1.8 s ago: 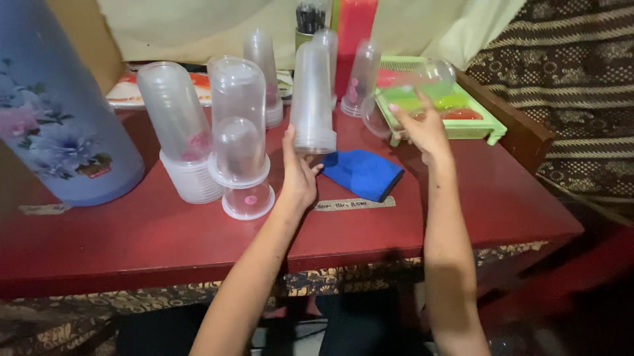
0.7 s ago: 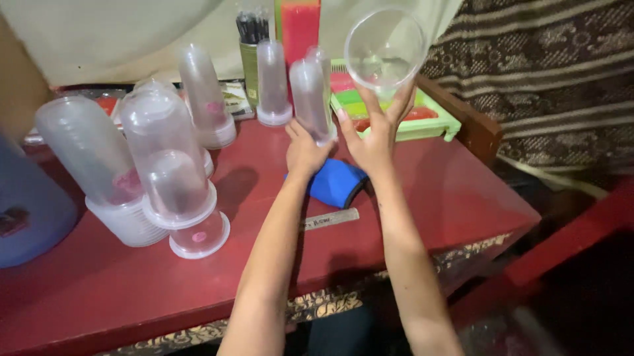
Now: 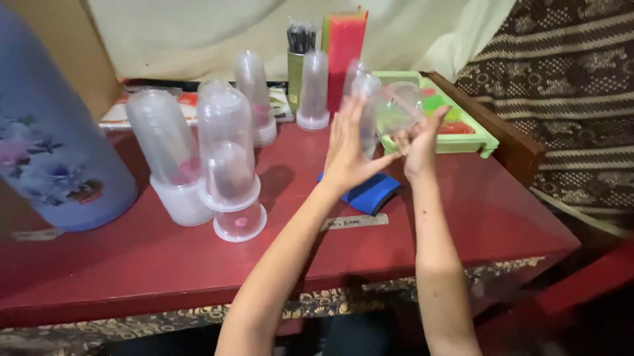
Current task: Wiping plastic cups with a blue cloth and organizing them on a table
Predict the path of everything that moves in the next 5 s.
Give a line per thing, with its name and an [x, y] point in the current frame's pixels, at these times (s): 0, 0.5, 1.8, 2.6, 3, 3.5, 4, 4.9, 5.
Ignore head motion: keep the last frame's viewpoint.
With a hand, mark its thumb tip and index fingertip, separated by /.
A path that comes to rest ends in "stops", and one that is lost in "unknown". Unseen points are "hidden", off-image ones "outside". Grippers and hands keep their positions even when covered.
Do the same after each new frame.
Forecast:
blue cloth: [371, 193] [371, 193] [371, 193] [371, 193] [345, 186] [370, 145] [370, 162] [355, 173] [358, 179]
single clear plastic cup: [394, 109] [339, 119] [333, 118] [320, 112] [293, 122] [314, 134] [343, 124] [328, 138] [332, 135]
short stack of wide clear plastic cups: [227, 146] [227, 146] [237, 144] [244, 181] stops
left hand: [396, 152]/[360, 97] [349, 146]/[320, 118] [355, 137]/[308, 118] [334, 139]/[293, 120] [297, 133]/[283, 130] [293, 127]/[285, 132] [337, 138]/[323, 143] [313, 139]/[333, 153] [322, 131]/[330, 144]
right hand: [447, 107]/[404, 98] [318, 140]/[306, 117] [220, 123]/[250, 97] [348, 95]/[364, 127] [331, 196]/[336, 166] [365, 134]/[371, 111] [360, 128]/[361, 127] [352, 169]/[336, 159] [353, 170]/[337, 159]

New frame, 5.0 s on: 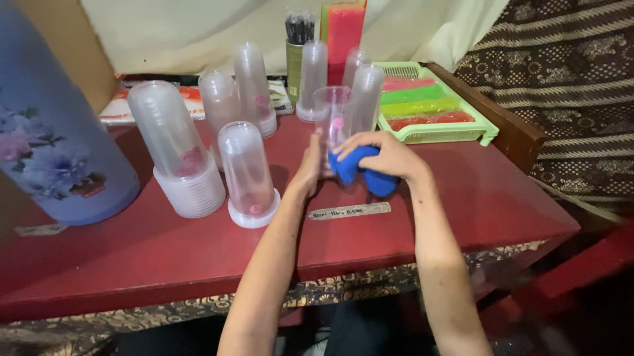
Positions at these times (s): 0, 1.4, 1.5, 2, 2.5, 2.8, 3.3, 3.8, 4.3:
blue cloth: [363, 168] [357, 160] [363, 176] [362, 169] [360, 143] [361, 150] [360, 167] [357, 173] [353, 142]
single clear plastic cup: [334, 127] [326, 137] [327, 135] [328, 143] [332, 155] [332, 154] [332, 154] [333, 147] [335, 153]
left hand: [324, 123]/[331, 135] [316, 121]/[339, 126] [303, 118]/[338, 123] [304, 121]/[341, 131] [308, 125]/[336, 140] [321, 121]/[343, 135] [321, 120]/[333, 130] [322, 120]/[325, 130] [324, 115]/[332, 129]
right hand: [356, 160]/[340, 149] [360, 151]/[346, 131] [359, 168]/[342, 152] [356, 161]/[343, 141] [352, 148]/[342, 123] [353, 154]/[341, 133] [347, 167]/[333, 148] [352, 169]/[331, 150] [356, 142]/[341, 120]

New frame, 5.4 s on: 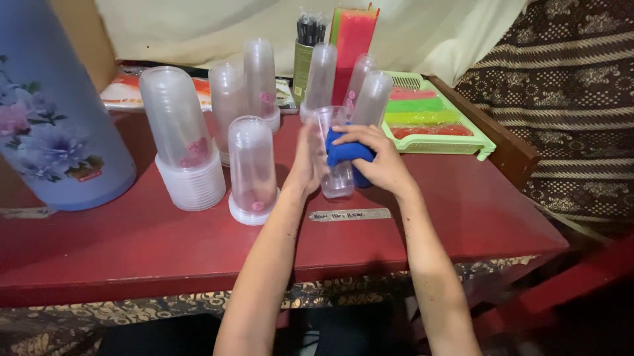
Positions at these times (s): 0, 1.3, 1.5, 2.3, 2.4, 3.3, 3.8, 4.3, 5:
blue cloth: [350, 154] [372, 158] [370, 163] [366, 161] [368, 158] [336, 155] [343, 149] [364, 137] [341, 156]
single clear plastic cup: [334, 151] [321, 140] [326, 151] [330, 123] [330, 113] [310, 104] [328, 114] [320, 112] [321, 120]
left hand: [308, 122]/[331, 131] [287, 119]/[301, 131] [293, 120]/[305, 130] [294, 107]/[318, 117] [295, 104]/[312, 112] [321, 119]/[305, 116] [310, 110]/[331, 111] [303, 113]/[325, 116] [295, 110]/[305, 127]
right hand: [353, 161]/[334, 143] [371, 137]/[378, 116] [364, 140]/[372, 121] [359, 140]/[367, 119] [366, 136]/[375, 117] [335, 169]/[324, 147] [346, 167]/[328, 155] [365, 151]/[355, 132] [343, 170]/[336, 144]

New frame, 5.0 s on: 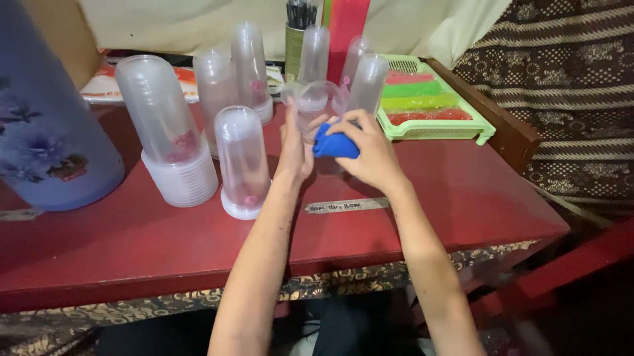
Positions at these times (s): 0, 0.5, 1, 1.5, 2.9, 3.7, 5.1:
blue cloth: [336, 144] [342, 128] [349, 164] [355, 172] [329, 127] [349, 175] [351, 164]
single clear plastic cup: [314, 107] [319, 104] [309, 105] [319, 91] [301, 124] [300, 125] [309, 107]
left hand: [286, 98]/[299, 115] [317, 109]/[307, 120] [282, 95]/[291, 111] [310, 103]/[302, 106] [293, 111]/[283, 138] [286, 110]/[283, 130] [302, 124]/[304, 125]
right hand: [338, 158]/[330, 132] [344, 144]/[339, 115] [338, 169]/[338, 147] [370, 105]/[350, 109] [324, 141]/[329, 120] [333, 169]/[339, 160] [359, 115]/[381, 78]

